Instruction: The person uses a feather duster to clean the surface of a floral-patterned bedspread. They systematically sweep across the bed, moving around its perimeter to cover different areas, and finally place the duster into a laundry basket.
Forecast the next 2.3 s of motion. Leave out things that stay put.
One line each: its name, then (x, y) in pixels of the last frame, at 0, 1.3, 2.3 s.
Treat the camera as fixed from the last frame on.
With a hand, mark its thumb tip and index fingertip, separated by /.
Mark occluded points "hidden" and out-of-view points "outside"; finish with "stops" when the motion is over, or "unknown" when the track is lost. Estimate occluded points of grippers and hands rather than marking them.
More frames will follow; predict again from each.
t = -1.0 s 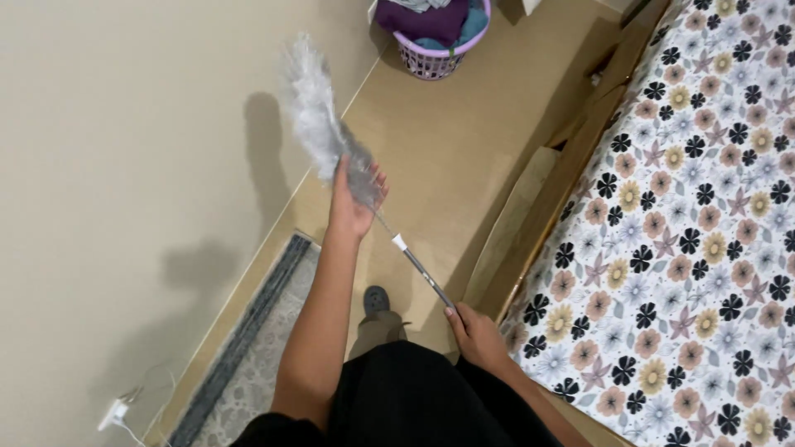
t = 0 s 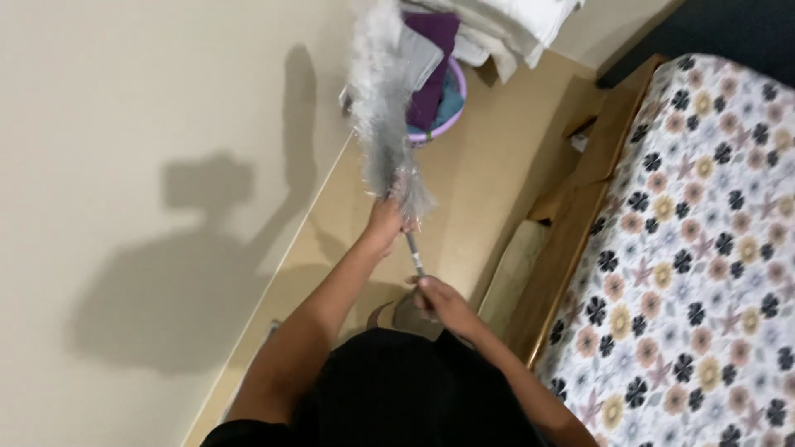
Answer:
gray feather duster: (386, 130) (441, 7) outside
left hand: (401, 182)/(412, 199) (400, 76)/(401, 43) outside
right hand: (427, 283)/(413, 286) (482, 117)/(477, 130) outside

